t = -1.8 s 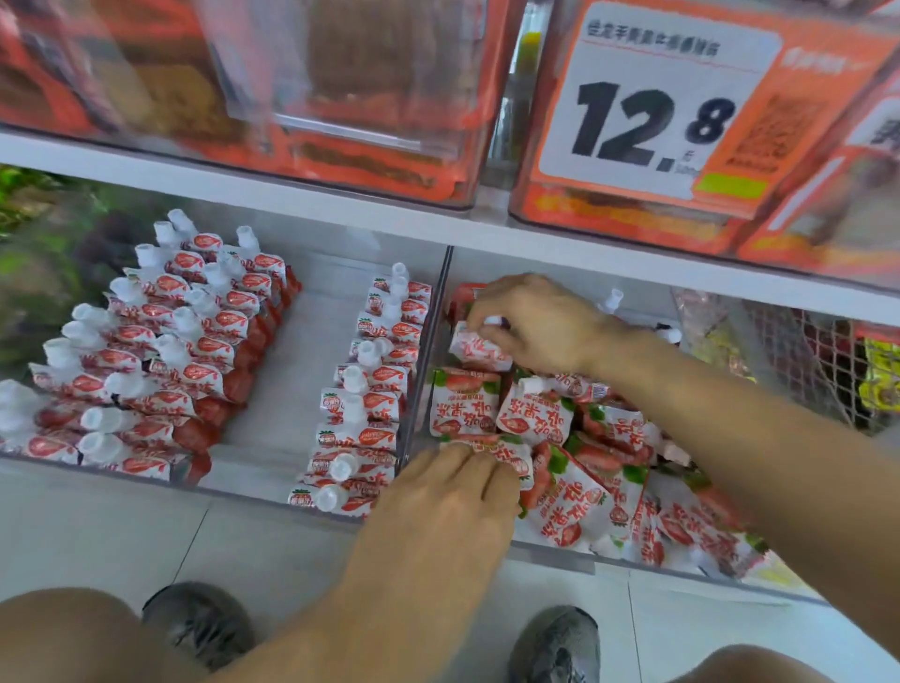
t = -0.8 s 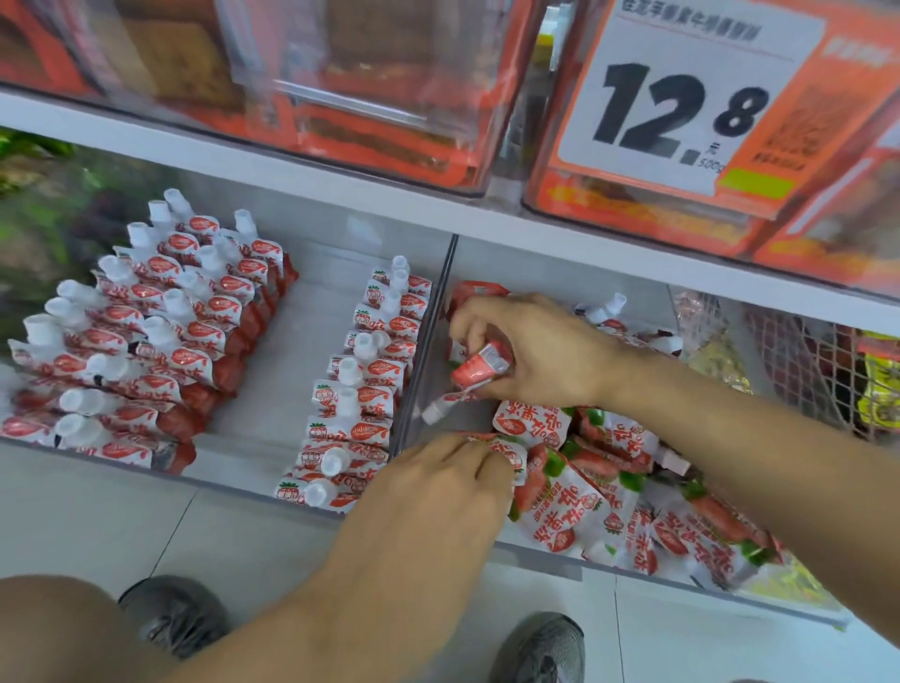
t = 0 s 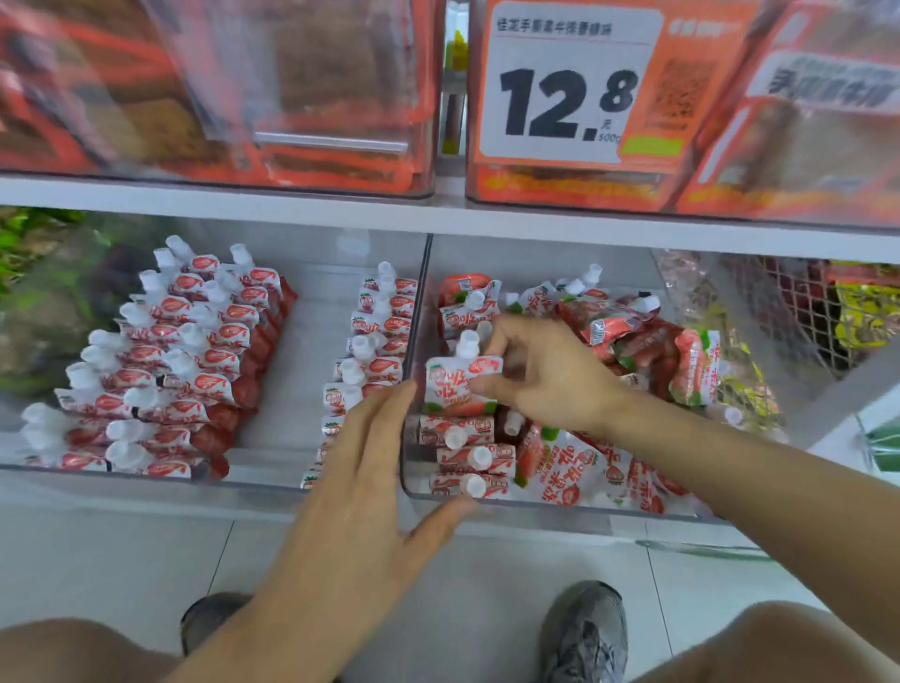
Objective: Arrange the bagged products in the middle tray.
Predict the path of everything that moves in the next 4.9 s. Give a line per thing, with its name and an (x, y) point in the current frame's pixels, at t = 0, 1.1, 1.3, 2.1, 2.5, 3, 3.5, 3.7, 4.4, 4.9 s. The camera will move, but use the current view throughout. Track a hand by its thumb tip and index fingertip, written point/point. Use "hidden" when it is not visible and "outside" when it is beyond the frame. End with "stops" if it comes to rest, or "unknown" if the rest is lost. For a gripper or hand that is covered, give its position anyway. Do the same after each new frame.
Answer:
red and white jelly pouch: (461, 383) (451, 405) (452, 400) (462, 401) stops
red and white jelly pouch: (455, 349) (455, 349) (455, 349) (456, 360) (464, 379) stops
red and white jelly pouch: (468, 313) (468, 313) (468, 313) (468, 313) (462, 324) (462, 331) (466, 354) stops
red and white jelly pouch: (464, 287) (464, 287) (464, 287) (464, 287) (464, 287) (464, 287) (464, 287) (463, 301) (462, 317) (465, 329)
left hand: (479, 498)/(420, 384) (456, 506)/(421, 385) (456, 502)/(423, 383) (466, 480)/(437, 371) (475, 471)/(443, 363) (471, 467)/(441, 360) (470, 464)/(443, 359) (447, 454)/(436, 360) (438, 458)/(429, 360) (442, 461)/(434, 358)
right hand: (471, 383)/(492, 371) (495, 478)/(474, 394) (468, 480)/(478, 408) (441, 366)/(450, 346) (490, 319)/(472, 306) (456, 317)/(465, 309) (489, 281)/(478, 269) (490, 315)/(482, 285) (472, 312)/(460, 307) (500, 368)/(461, 316)

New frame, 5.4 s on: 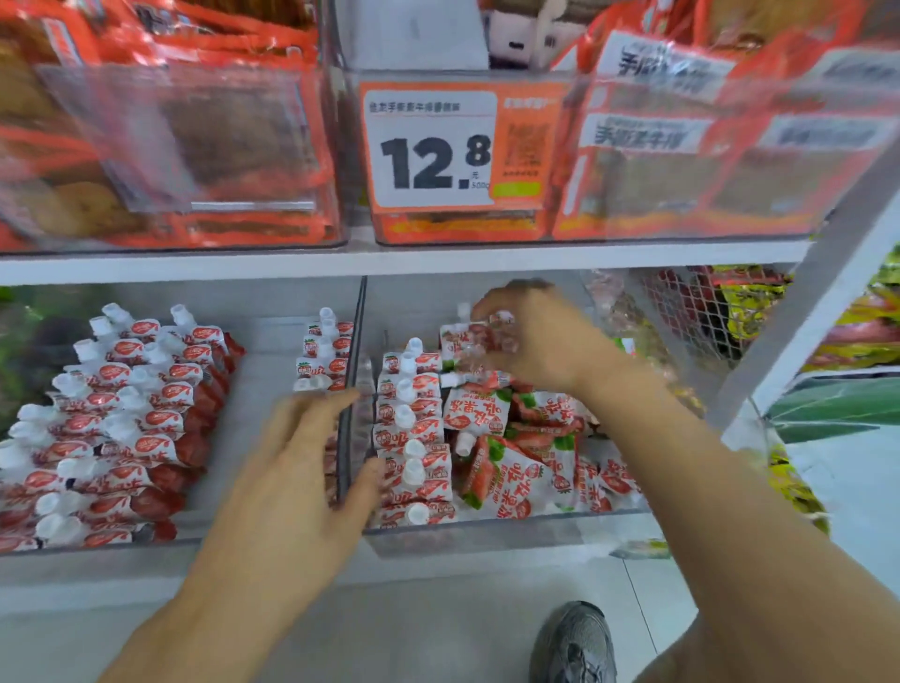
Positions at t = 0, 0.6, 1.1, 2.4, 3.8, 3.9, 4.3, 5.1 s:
red and white jelly pouch: (481, 377) (507, 371) (484, 356) (408, 341) stops
red and white jelly pouch: hidden (554, 308) (543, 327) (432, 295) hidden hidden (409, 328) (409, 328)
red and white jelly pouch: (477, 410) (477, 410) (477, 410) (477, 410) (477, 410) (477, 410) (477, 410) (507, 413)
left hand: (380, 469)/(371, 394) (494, 390)/(484, 365) (484, 343)/(481, 343) (358, 378)/(365, 322) (367, 421)/(367, 356) (369, 419)/(366, 357) (368, 416)/(372, 356) (543, 428)/(549, 367)
right hand: (479, 354)/(472, 308) (576, 319)/(574, 289) (573, 299)/(576, 287) (446, 287)/(449, 276) (435, 326)/(411, 317) (446, 309)/(438, 308) (436, 342)/(434, 351) (541, 424)/(535, 378)

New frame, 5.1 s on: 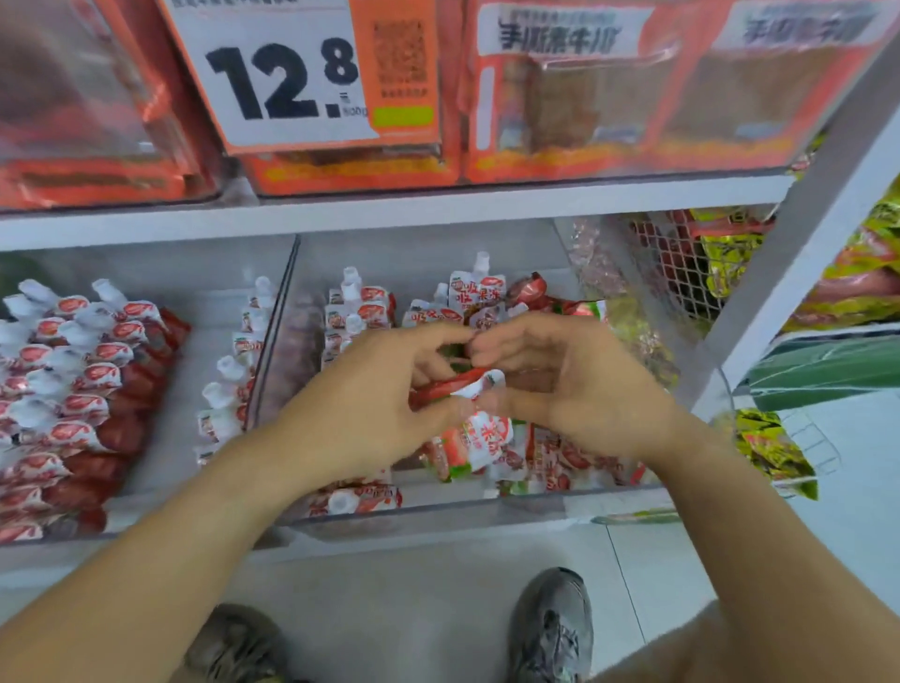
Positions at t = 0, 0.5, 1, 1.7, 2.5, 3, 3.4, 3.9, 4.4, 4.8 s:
red and white jelly pouch: (457, 387) (426, 368) (414, 345) (440, 365) (437, 457) (435, 456) (439, 464) stops
red and white jelly pouch: (471, 444) (484, 439) (517, 373) (443, 431) (448, 486) (440, 491) stops
red and white jelly pouch: (405, 323) (405, 323) (405, 323) (405, 323) (405, 323) (430, 374) (393, 341) (375, 347) (366, 339) (381, 335)
red and white jelly pouch: hidden (427, 423) (427, 423) (427, 423) (427, 423) (427, 423) (427, 423) (436, 412) (446, 364) (432, 406)
left hand: (481, 406)/(490, 337) (416, 368)/(399, 339) (393, 337)/(380, 300) (452, 378)/(443, 338) (469, 497)/(484, 407) (463, 467)/(468, 412) (404, 362)/(385, 275) (391, 350)/(356, 317) (382, 334)/(341, 320) (391, 324)/(360, 288)
right hand: (479, 402)/(475, 349) (477, 459)/(500, 389) (524, 391)/(525, 363) (437, 421)/(430, 350) (469, 465)/(449, 441) (437, 415)/(410, 346) (424, 333)/(397, 358) (427, 424)/(448, 380) (438, 399)/(442, 339) (454, 397)/(420, 379)

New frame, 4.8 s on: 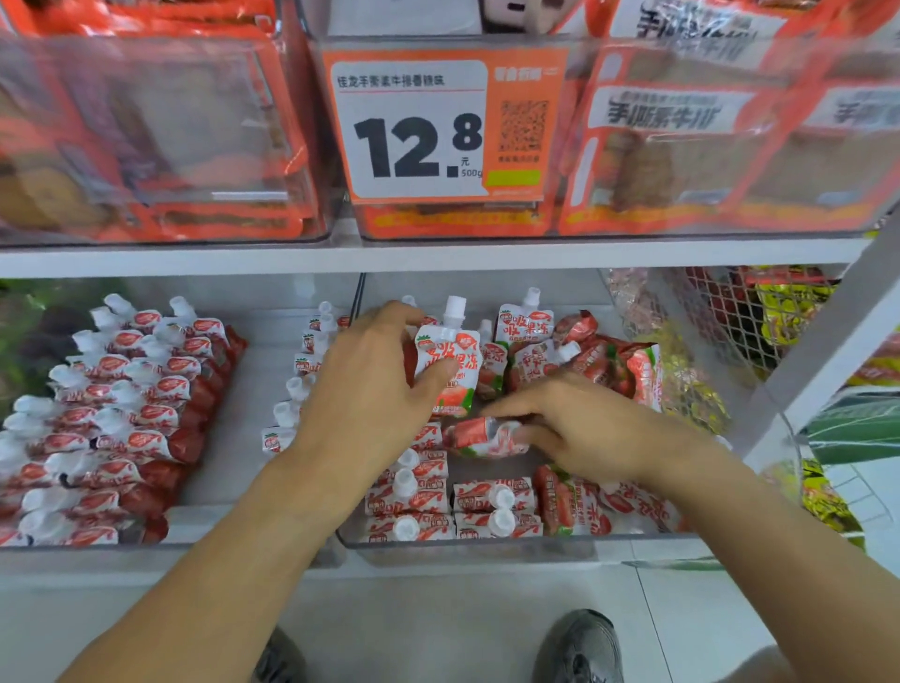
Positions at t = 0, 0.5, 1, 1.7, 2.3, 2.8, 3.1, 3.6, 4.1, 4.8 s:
red and white jelly pouch: (446, 366) (460, 366) (485, 422) (504, 428) (488, 426) (488, 431) (488, 429) (488, 428) (495, 432) (495, 432)
red and white jelly pouch: (485, 437) (485, 453) (490, 462) stops
red and white jelly pouch: (536, 363) (536, 363) (536, 363) (549, 393) (531, 371) (487, 400) (489, 400) (484, 400) (484, 409) (490, 406)
red and white jelly pouch: (491, 366) (491, 366) (491, 366) (491, 366) (491, 366) (491, 366) (476, 351) (474, 366) (470, 380) (490, 384)
left hand: (459, 356)/(430, 321) (462, 366)/(447, 337) (486, 437)/(503, 406) (493, 448)/(519, 426) (476, 417)/(504, 413) (500, 426)/(503, 369) (505, 431)/(507, 375) (496, 414)/(491, 379) (533, 499)/(500, 417) (510, 387)/(495, 371)
right hand: (509, 429)/(475, 409) (483, 465)/(472, 445) (522, 455)/(507, 407) (541, 367)/(542, 336) (534, 377)/(526, 333) (503, 383)/(477, 348) (473, 360)/(471, 323) (473, 369)/(475, 343) (468, 383)/(468, 378) (531, 397)/(535, 335)

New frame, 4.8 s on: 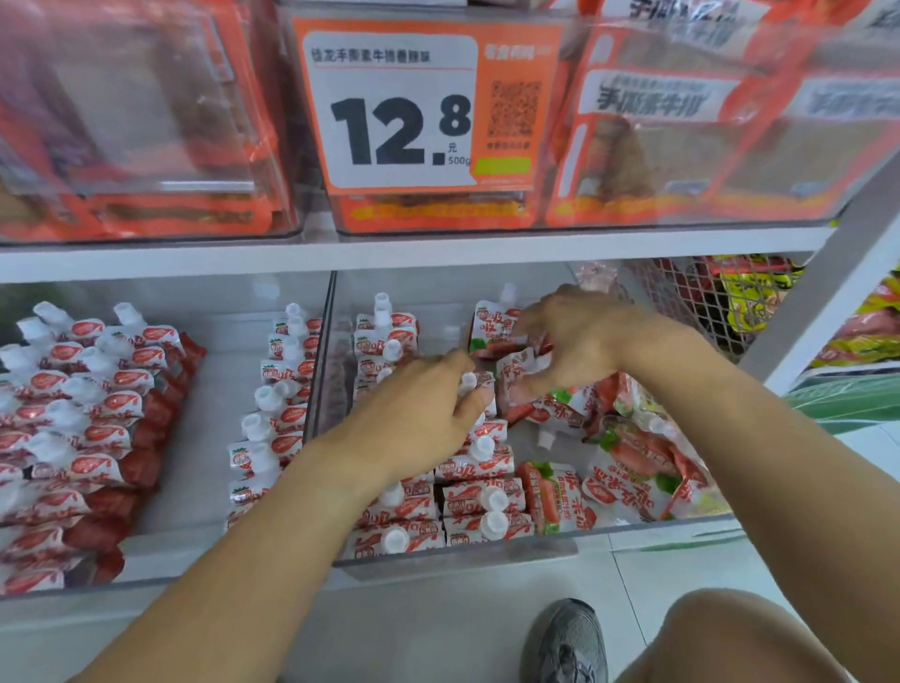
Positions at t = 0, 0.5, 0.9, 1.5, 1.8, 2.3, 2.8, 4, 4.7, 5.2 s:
red and white jelly pouch: (520, 377) (506, 319) (448, 348) (469, 362) (469, 362) (469, 362) (469, 362) (469, 362) (469, 362) hidden
red and white jelly pouch: (496, 327) (496, 327) (496, 327) (496, 327) (483, 330) (474, 341) (465, 336) (465, 336) (465, 336) hidden
red and white jelly pouch: hidden hidden hidden (537, 352) (537, 352) (537, 352) (528, 347) (470, 322) (458, 324) (457, 324)
red and white jelly pouch: (630, 476) (630, 476) (630, 476) (630, 476) (630, 476) (630, 476) (630, 476) (630, 476) (630, 476) (635, 438)
left hand: (494, 385)/(477, 370) (495, 391)/(482, 372) (486, 417)/(478, 377) (502, 411)/(474, 355) (501, 410)/(475, 348) (506, 427)/(479, 315) (502, 423)/(472, 314) (450, 339)/(453, 299) (450, 347)/(451, 317) (618, 486)/(605, 456)
right hand: (513, 394)/(513, 331) (528, 346)/(492, 318) (459, 352)/(444, 335) (521, 301)/(500, 280) (486, 339)/(492, 316) (496, 352)/(455, 347) (524, 365)/(520, 317) (475, 317)/(473, 327) (544, 332)/(499, 316) (610, 489)/(588, 370)

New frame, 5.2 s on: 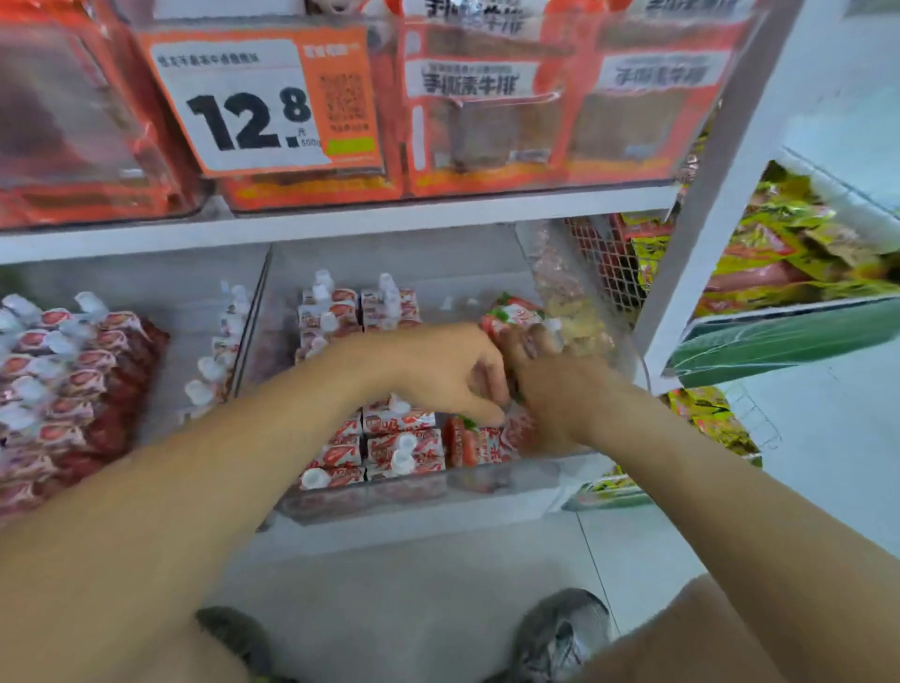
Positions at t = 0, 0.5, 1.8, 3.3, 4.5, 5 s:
red and white jelly pouch: (534, 385) (536, 355) (504, 399) (478, 433) stops
red and white jelly pouch: (463, 355) (463, 355) (463, 355) (474, 352) (467, 336) (471, 371)
left hand: (509, 424)/(506, 403) (489, 454)/(476, 415) (503, 464)/(494, 446) (479, 362)/(471, 327) (475, 356)/(449, 315) (484, 376)/(458, 385)
right hand: (526, 436)/(507, 331) (560, 365)/(514, 312) (508, 387)/(513, 375) (478, 411)/(481, 287) (526, 372)/(519, 359) (518, 381)/(510, 361)

